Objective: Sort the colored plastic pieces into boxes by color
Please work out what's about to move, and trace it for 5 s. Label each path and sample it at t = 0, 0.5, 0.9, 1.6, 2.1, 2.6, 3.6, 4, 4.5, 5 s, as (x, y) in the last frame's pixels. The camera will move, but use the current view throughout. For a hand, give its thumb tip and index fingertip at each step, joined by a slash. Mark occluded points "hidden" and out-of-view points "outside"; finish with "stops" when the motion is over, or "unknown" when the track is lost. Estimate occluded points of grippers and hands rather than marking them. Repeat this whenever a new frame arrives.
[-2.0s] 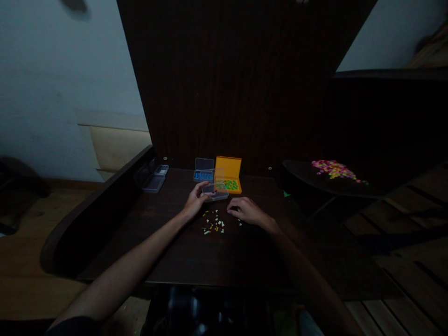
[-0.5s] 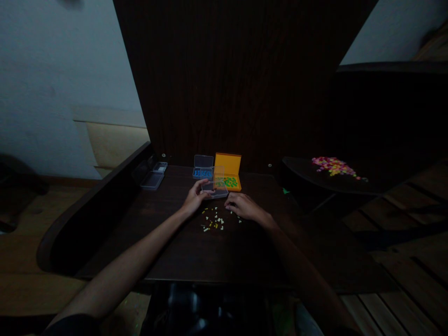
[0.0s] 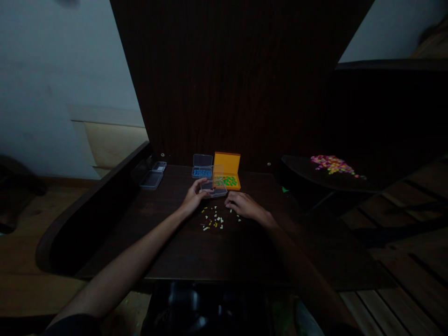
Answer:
clear plastic hinged box: (214, 188) (214, 188) (218, 191) (218, 192) (218, 192) (216, 189) (216, 189) (219, 192) stops
left hand: (209, 194)/(207, 180) (210, 195)/(208, 181) (213, 199)/(213, 184) (214, 199)/(214, 184) (213, 199)/(213, 183) (211, 197)/(210, 183) (211, 197)/(210, 182) (213, 199)/(213, 184) stops
right hand: (228, 205)/(225, 206) (229, 200)/(228, 201) (226, 193)/(223, 194) (226, 195)/(221, 194) (228, 198)/(224, 198) (224, 211)/(219, 208) (226, 211)/(222, 208) (230, 197)/(226, 195) (231, 197)/(227, 193) (233, 192)/(229, 191)

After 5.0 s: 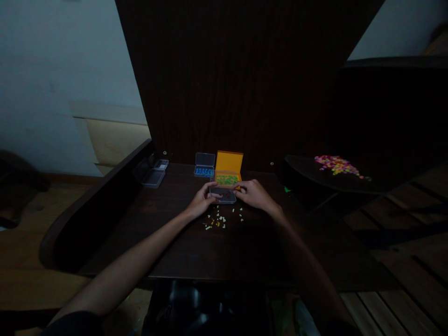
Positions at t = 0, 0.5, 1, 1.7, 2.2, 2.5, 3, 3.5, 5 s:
clear plastic hinged box: (223, 193) (220, 190) (218, 189) stops
left hand: (217, 200)/(217, 185) (213, 197)/(214, 182) (214, 195)/(213, 181) stops
right hand: (235, 192)/(231, 191) (232, 220)/(228, 215) (228, 213)/(224, 215) (230, 214)/(228, 213) (230, 212)/(226, 215) (229, 211)/(226, 213) (229, 212)/(228, 213) (232, 214)/(231, 214) (226, 201)/(226, 201)

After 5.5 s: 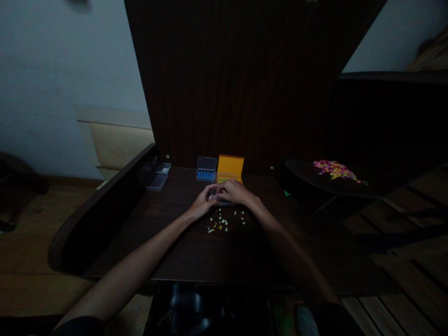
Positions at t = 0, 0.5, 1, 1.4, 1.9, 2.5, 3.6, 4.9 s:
right hand: (218, 196)/(217, 195) (231, 195)/(224, 193) (243, 223)/(237, 220) (239, 222)/(236, 225) (222, 195)/(220, 196) (222, 194)/(217, 194) (224, 195)/(216, 194) (231, 232)/(228, 229)

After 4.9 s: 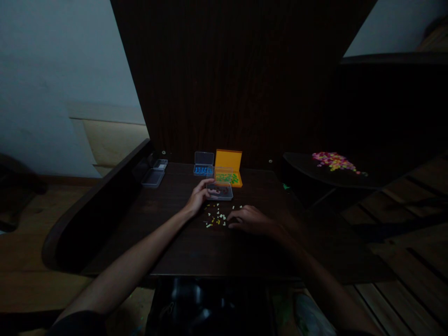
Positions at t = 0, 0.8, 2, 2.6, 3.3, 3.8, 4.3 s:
right hand: (230, 226)/(227, 224) (231, 203)/(230, 205) (228, 191)/(223, 187) (236, 208)/(232, 207) (233, 214)/(232, 213) (231, 198)/(231, 197) (233, 201)/(228, 202)

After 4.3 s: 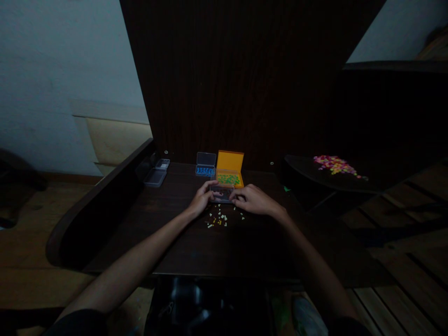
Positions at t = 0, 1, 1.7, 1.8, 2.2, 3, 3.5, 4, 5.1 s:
right hand: (235, 202)/(229, 203) (235, 223)/(228, 223) (234, 224)/(229, 224) (233, 224)/(229, 225) (231, 222)/(231, 225) (230, 196)/(228, 197) (227, 197)/(226, 198) (226, 192)/(224, 193) (220, 195)/(215, 194)

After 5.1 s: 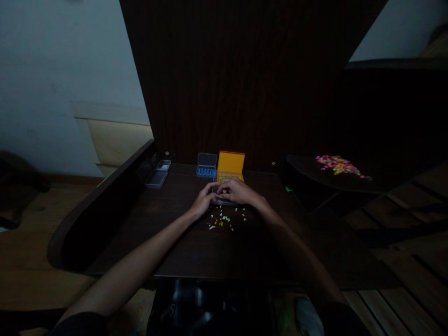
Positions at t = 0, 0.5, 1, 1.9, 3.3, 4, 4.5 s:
right hand: (221, 195)/(217, 195) (231, 200)/(227, 201) (229, 200)/(227, 200) (229, 197)/(225, 199) (235, 201)/(235, 203) (231, 201)/(227, 204) (232, 204)/(228, 205)

